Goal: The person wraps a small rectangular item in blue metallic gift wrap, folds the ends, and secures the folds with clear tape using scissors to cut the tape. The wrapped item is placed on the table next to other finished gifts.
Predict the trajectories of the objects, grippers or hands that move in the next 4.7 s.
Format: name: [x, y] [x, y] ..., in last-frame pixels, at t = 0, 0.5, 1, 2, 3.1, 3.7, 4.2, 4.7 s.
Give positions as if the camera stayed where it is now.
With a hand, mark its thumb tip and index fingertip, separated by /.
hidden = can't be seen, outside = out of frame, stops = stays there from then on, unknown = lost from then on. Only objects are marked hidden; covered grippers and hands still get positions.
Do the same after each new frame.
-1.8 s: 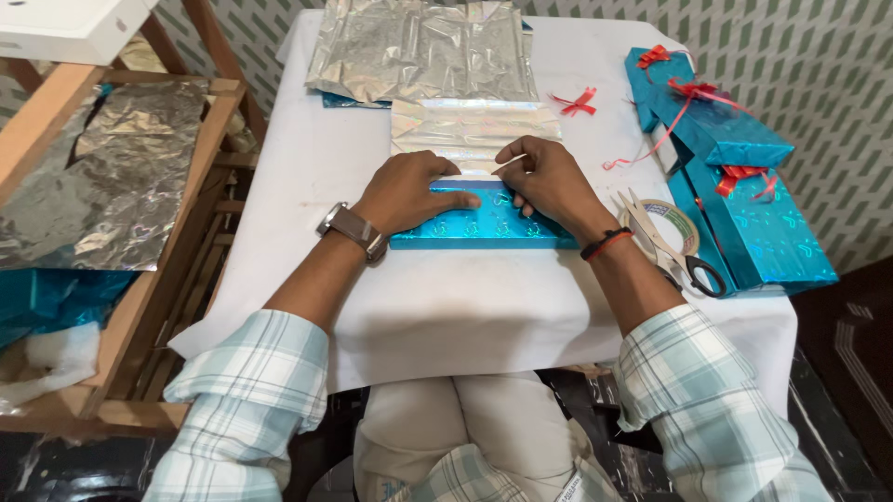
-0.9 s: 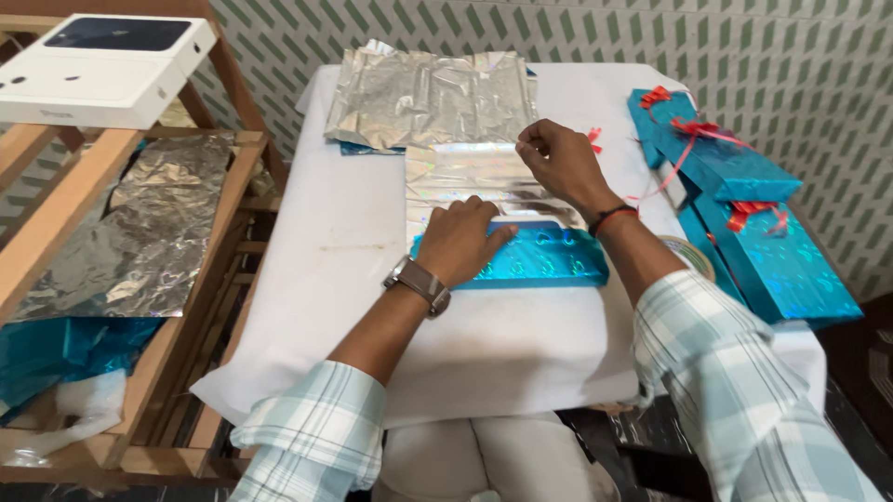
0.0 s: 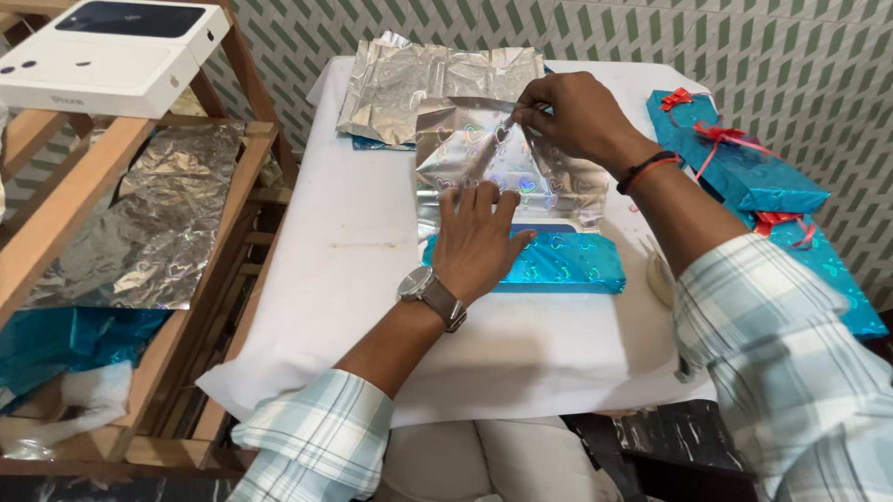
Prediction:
box in blue metallic gift wrap: [530, 258] [530, 253] [502, 261] [513, 270] stops
left hand: [532, 237]/[515, 201] [519, 247]/[500, 240] [499, 296]/[496, 250] [475, 302]/[474, 287] [477, 326]/[463, 271] [467, 290]/[491, 271] [440, 289]/[473, 275] [432, 292]/[465, 272]
right hand: [519, 115]/[524, 111] [530, 152]/[533, 144] [537, 250]/[530, 242] [522, 313]/[515, 309] [515, 309]/[511, 288] [553, 309]/[537, 276] [567, 310]/[552, 279] [576, 304]/[555, 272]

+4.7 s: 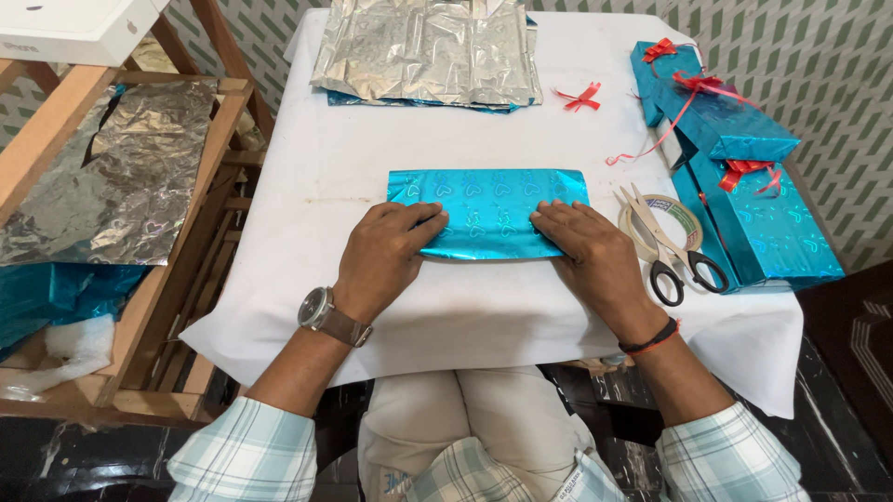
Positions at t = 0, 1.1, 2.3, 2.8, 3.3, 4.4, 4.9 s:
box in blue metallic gift wrap: [488, 212] [487, 216] [486, 201] [490, 195] [484, 226] stops
left hand: [414, 238]/[446, 217] [420, 237]/[443, 222] [435, 184]/[434, 175] [433, 208]/[435, 176] [427, 196]/[425, 189] [426, 197]/[434, 185] [437, 222]/[431, 204]
right hand: [554, 249]/[534, 217] [562, 245]/[532, 219] [554, 180]/[551, 168] [560, 200]/[547, 165] [551, 199]/[545, 183] [529, 202]/[513, 189] [534, 216]/[512, 196]

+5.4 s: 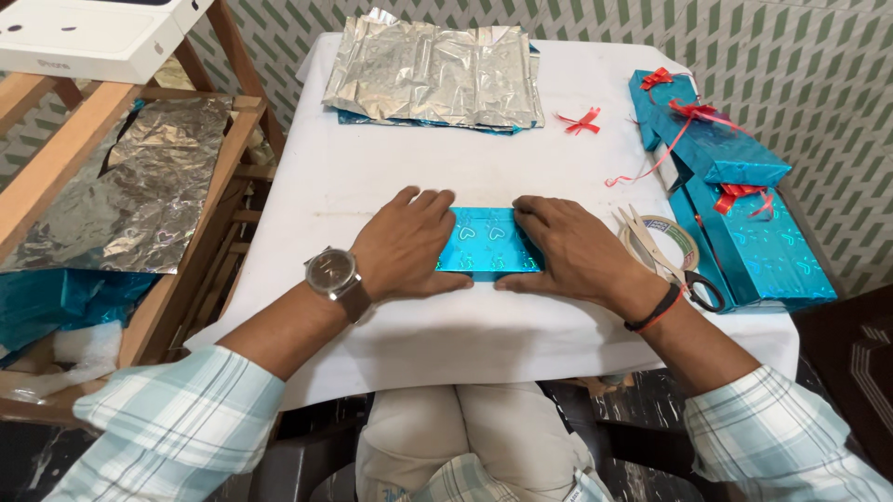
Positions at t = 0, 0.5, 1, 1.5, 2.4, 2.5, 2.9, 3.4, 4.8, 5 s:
box in blue metallic gift wrap: [488, 241] [485, 232] [492, 226] [501, 225] [488, 220] stops
black-handled scissors: [667, 268] [667, 268] [667, 268] [667, 268] [667, 268] [667, 268] [651, 246] [649, 229] [533, 281] [540, 275]
roll of clear tape: [659, 248] [659, 248] [659, 248] [659, 248] [659, 248] [659, 248] [659, 248] [643, 236] [537, 211] [540, 207]
left hand: [469, 286]/[440, 220] [466, 275]/[465, 209] [478, 266]/[492, 195] [490, 202]/[502, 176] [501, 202]/[499, 175] [504, 200]/[497, 177] [500, 198]/[493, 181] [496, 196]/[489, 186] [499, 201]/[496, 175] [498, 200]/[494, 191]
right hand: [499, 290]/[517, 217] [484, 280]/[497, 202] [486, 270]/[502, 199] [482, 270]/[501, 196] [488, 257]/[508, 198] [499, 263]/[512, 206] [652, 244]/[662, 224] [643, 228]/[662, 199] [536, 250]/[543, 231] [537, 250]/[543, 228]

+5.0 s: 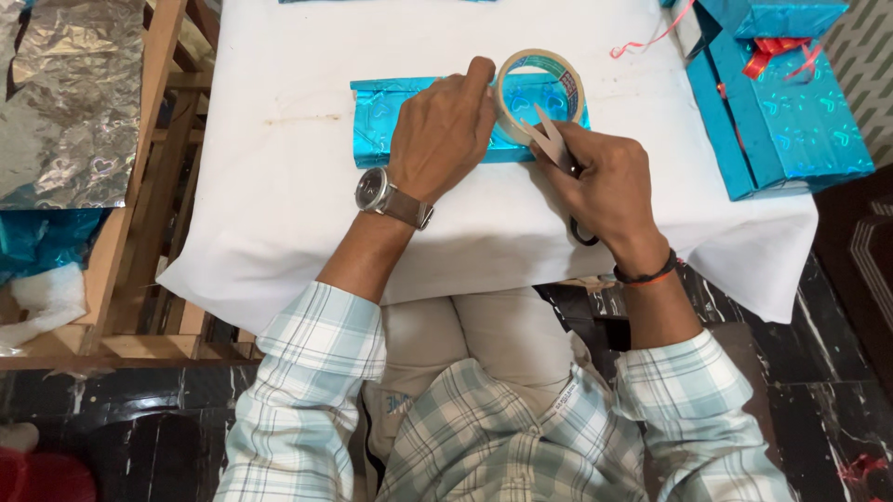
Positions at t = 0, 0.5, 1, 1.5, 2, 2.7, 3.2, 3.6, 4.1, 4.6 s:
black-handled scissors: [562, 158] [559, 153] [598, 193] [646, 121] [648, 112] [673, 105] [658, 102] [648, 113] [561, 174] [542, 155]
roll of clear tape: [539, 96] [537, 95] [537, 128] stops
left hand: [487, 94]/[481, 83] [483, 95]/[474, 87] [485, 87]/[476, 83] [482, 93]/[469, 89] [478, 96]/[466, 92] [480, 95]/[468, 93] [484, 103]/[471, 100] [481, 100]/[470, 88] stops
right hand: [534, 153]/[541, 126] [534, 156]/[541, 129] [571, 177]/[575, 150] [656, 72]/[627, 99] [641, 85]/[611, 99] [703, 55]/[625, 106] [686, 61]/[615, 118] [656, 149]/[626, 120] [648, 151]/[535, 184] [608, 100]/[516, 164]

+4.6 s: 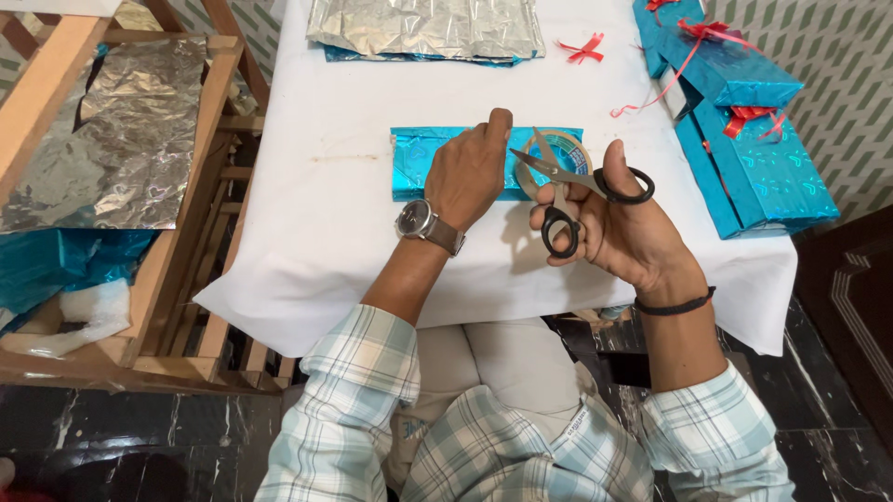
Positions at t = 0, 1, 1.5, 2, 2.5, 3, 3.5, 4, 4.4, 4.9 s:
box in blue metallic gift wrap: [487, 165] [490, 163] [492, 162] [502, 162] stops
black-handled scissors: [569, 184] [570, 187] [566, 173] [678, 176] [693, 157] [665, 183] [691, 190] stops
roll of clear tape: [553, 165] [551, 165] [553, 165] [656, 178] [664, 177] stops
left hand: [500, 138]/[500, 129] [500, 132]/[496, 125] [508, 129]/[498, 126] [518, 129]/[503, 128] [515, 129]/[503, 129] [525, 129]/[501, 130] [536, 139]/[501, 130] [533, 140]/[499, 123] [495, 150]/[505, 99] [489, 152]/[500, 92]
right hand: [625, 141]/[542, 193] [612, 160]/[537, 187] [550, 204]/[566, 192] [652, 208]/[669, 195] [658, 202]/[700, 157] [673, 220]/[661, 179] [551, 164]/[550, 120] [595, 143]/[593, 133] [529, 119]/[529, 111] [513, 134]/[510, 129]

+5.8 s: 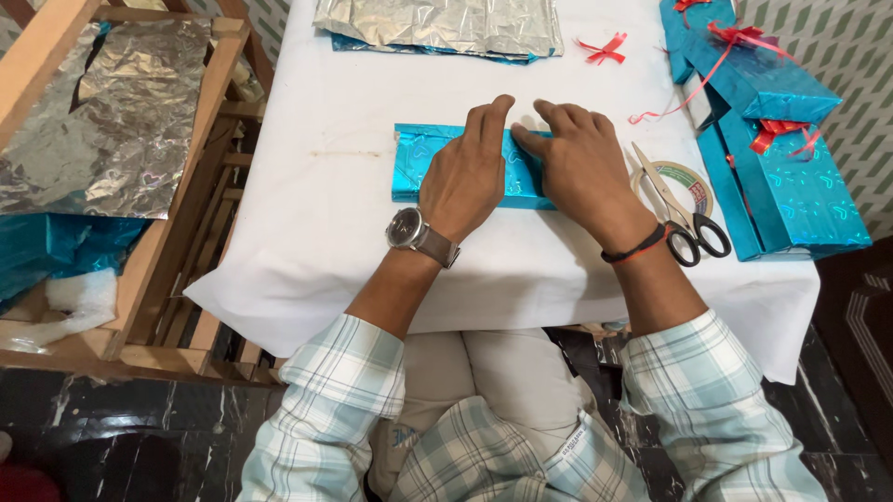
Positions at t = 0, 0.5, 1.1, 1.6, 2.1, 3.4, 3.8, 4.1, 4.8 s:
box in blue metallic gift wrap: [502, 167] [502, 169] [493, 53] [499, 41] [482, 21] [461, 58] [461, 59] [464, 68] [480, 70]
left hand: [494, 158]/[505, 97] [492, 159]/[501, 101] [519, 140]/[495, 157] [494, 95]/[468, 60] [436, 70]/[455, 21] [461, 100]/[474, 60] [457, 93]/[473, 57] [455, 101]/[486, 67] [469, 95]/[505, 77]
right hand: [549, 156]/[515, 130] [519, 216]/[520, 99] [516, 142]/[598, 3] [508, 133]/[600, 23] [539, 105]/[571, 45] [514, 104]/[526, 103] [520, 95]/[533, 94] [520, 87]/[536, 94] [551, 87]/[539, 90]

